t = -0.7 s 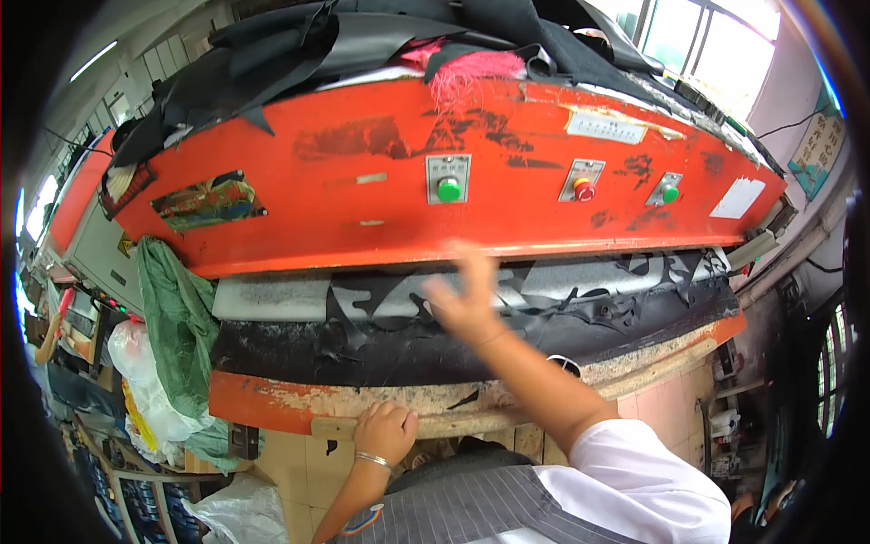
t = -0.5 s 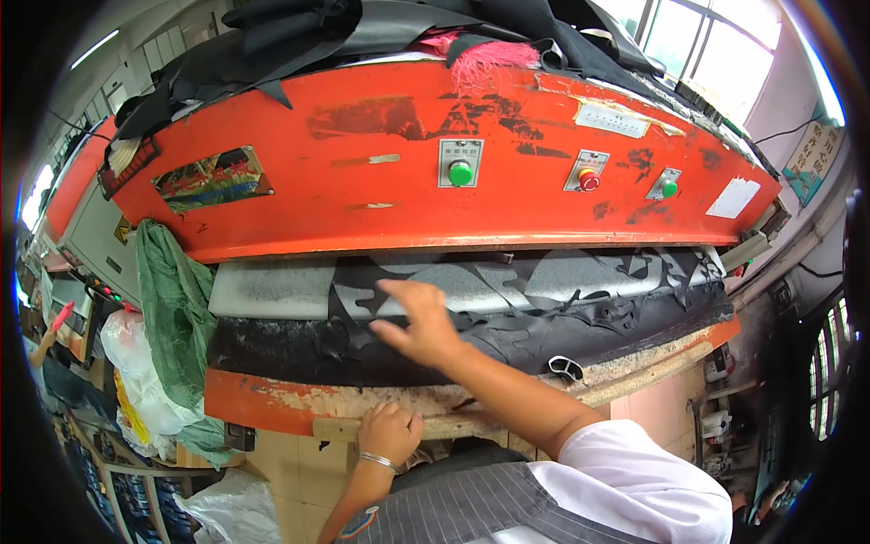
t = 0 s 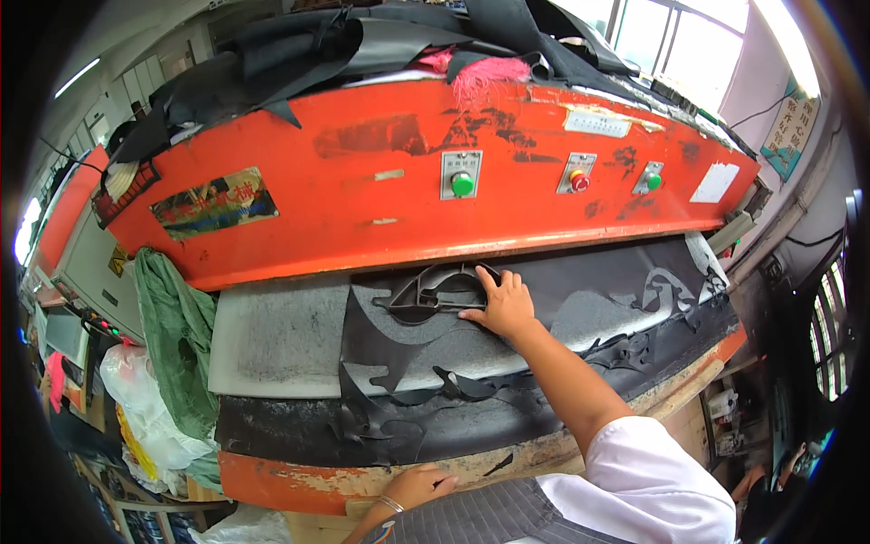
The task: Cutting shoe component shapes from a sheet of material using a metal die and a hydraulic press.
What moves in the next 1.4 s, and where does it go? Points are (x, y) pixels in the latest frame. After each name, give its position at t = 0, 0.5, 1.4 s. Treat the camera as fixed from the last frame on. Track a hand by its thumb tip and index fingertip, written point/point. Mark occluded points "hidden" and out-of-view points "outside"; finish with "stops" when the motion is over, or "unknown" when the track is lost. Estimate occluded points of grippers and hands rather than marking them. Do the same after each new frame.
metal cutting die: (438, 292) (406, 380) (664, 333)
black cut shoe piece: hidden (394, 386) (551, 469)
left hand: (456, 482)/(451, 480) (415, 441)/(408, 426) (535, 493)/(531, 495)
right hand: (464, 315)/(484, 268) (450, 395)/(449, 358) (661, 367)/(663, 353)

